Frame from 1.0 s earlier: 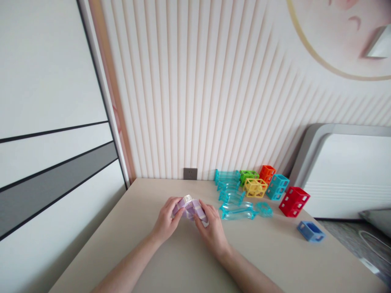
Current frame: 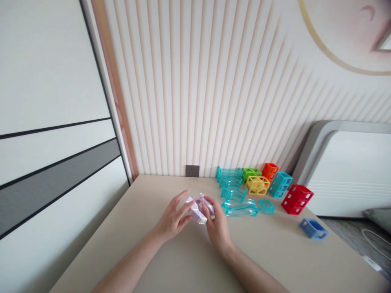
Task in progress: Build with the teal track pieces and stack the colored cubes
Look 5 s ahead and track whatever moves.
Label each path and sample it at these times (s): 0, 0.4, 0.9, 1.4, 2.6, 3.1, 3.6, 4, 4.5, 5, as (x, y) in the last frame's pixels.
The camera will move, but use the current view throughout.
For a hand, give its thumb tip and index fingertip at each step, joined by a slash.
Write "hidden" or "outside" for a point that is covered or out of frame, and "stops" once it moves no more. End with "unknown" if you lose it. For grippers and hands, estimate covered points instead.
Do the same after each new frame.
purple and white snake puzzle: (199, 209) (200, 204) (196, 204) (201, 203) (197, 215) (196, 219) (192, 220) (198, 227) (197, 231) (201, 235)
left hand: (189, 215)/(194, 201) (192, 206)/(191, 198) (188, 201)/(190, 195) (193, 212)/(197, 219) (199, 223)/(198, 221) (198, 222)/(198, 220) (187, 204)/(189, 193) (191, 209)/(195, 196) (190, 211)/(197, 198) (191, 212)/(198, 201)
right hand: (204, 206)/(203, 198) (205, 207)/(206, 195) (207, 210)/(200, 197) (219, 206)/(206, 196) (197, 218)/(195, 213) (199, 217)/(194, 206) (201, 205)/(193, 202) (196, 209)/(193, 206) (197, 211)/(194, 210) (196, 209)/(199, 224)

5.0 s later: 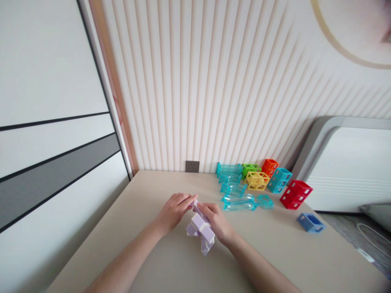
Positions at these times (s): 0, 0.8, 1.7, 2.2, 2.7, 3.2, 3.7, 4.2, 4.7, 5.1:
purple and white snake puzzle: (201, 228) (204, 216) (203, 192) (202, 195) (202, 194) (200, 196) (199, 197) (201, 202) (203, 205) (204, 216)
left hand: (191, 206)/(199, 196) (191, 213)/(198, 208) (193, 206)/(197, 210) (193, 205)/(196, 215) (197, 209)/(196, 211) (186, 197)/(190, 190) (191, 200)/(188, 186) (189, 202)/(189, 185) (187, 204)/(190, 188) (184, 205)/(189, 195)

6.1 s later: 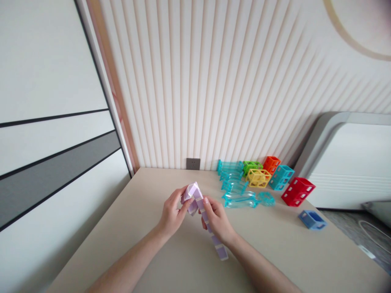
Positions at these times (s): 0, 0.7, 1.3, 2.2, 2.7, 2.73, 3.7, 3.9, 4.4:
purple and white snake puzzle: (199, 201) (198, 200) (199, 198) (195, 208) (196, 205) (196, 204) (196, 208) (198, 212) (199, 208)
left hand: (190, 198)/(190, 189) (186, 198)/(190, 184) (184, 197)/(189, 184) (179, 196)/(185, 189) (179, 196)/(185, 189) (181, 197)/(186, 189) (190, 210)/(194, 204) (189, 214)/(194, 208) (190, 207)/(190, 203)
right hand: (202, 198)/(197, 207) (201, 198)/(199, 207) (203, 198)/(201, 209) (200, 203)/(199, 219) (198, 203)/(194, 207) (197, 204)/(194, 206) (198, 204)/(192, 201) (199, 205)/(195, 205) (199, 209)/(198, 208)

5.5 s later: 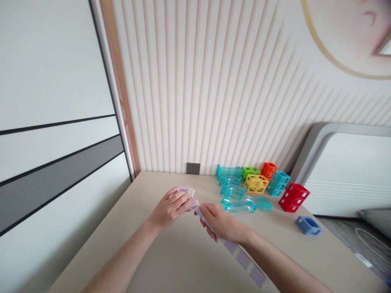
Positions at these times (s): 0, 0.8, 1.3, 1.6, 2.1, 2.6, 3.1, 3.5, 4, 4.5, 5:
purple and white snake puzzle: (198, 209) (194, 205) (181, 211) (184, 216) (191, 220) (193, 216) (195, 189) (183, 201) (173, 199) stops
left hand: (187, 204)/(192, 200) (188, 194)/(187, 184) (185, 190)/(185, 195) (193, 198)/(193, 205) (195, 209)/(202, 219) (190, 204)/(201, 205) (194, 210)/(199, 194) (186, 202)/(193, 197) (189, 199)/(179, 215) (193, 202)/(196, 201) (189, 202)/(195, 206)
right hand: (198, 206)/(198, 220) (193, 196)/(186, 205) (200, 185)/(196, 191) (202, 190)/(202, 190) (213, 197)/(211, 192) (219, 195)/(216, 188) (223, 187)/(225, 183) (199, 204)/(202, 195) (201, 203)/(200, 200) (194, 210)/(200, 188) (198, 208)/(192, 198)

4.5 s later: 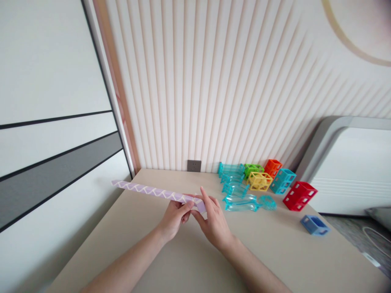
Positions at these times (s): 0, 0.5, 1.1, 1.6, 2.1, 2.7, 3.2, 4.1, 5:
purple and white snake puzzle: (171, 195) (171, 196) (177, 195) (171, 194) (171, 194) (164, 197) (164, 195) (148, 226) (140, 201)
left hand: (194, 202)/(196, 200) (190, 201)/(195, 205) (190, 208)/(194, 209) (192, 202)/(194, 206) (194, 204)/(192, 206) (194, 202)/(190, 205) (197, 207)/(193, 202) (196, 212)/(197, 208) (189, 200)/(184, 197)
right hand: (195, 209)/(201, 187) (198, 207)/(192, 198) (202, 208)/(191, 200) (202, 199)/(194, 191) (200, 204)/(195, 186) (198, 204)/(198, 198) (200, 200)/(200, 202) (203, 195)/(207, 209) (200, 199)/(201, 206)

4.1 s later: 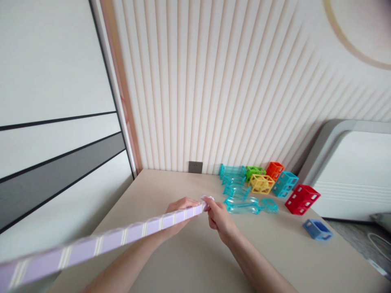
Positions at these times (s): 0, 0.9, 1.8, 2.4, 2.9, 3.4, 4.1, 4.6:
purple and white snake puzzle: (150, 226) (142, 201) (154, 192) (169, 194) (242, 225) (268, 249) (268, 244) (266, 243)
left hand: (197, 214)/(199, 210) (190, 201)/(185, 198) (185, 200)/(181, 195) (190, 203)/(188, 196) (188, 206)/(187, 198) (212, 241)/(214, 237) (214, 241)/(216, 240) (216, 243)/(216, 243)
right hand: (205, 196)/(208, 211) (201, 201)/(202, 207) (209, 198)/(203, 211) (214, 209)/(210, 205) (322, 259)/(307, 247) (340, 267)/(330, 256) (335, 252)/(325, 235) (326, 242)/(319, 224)

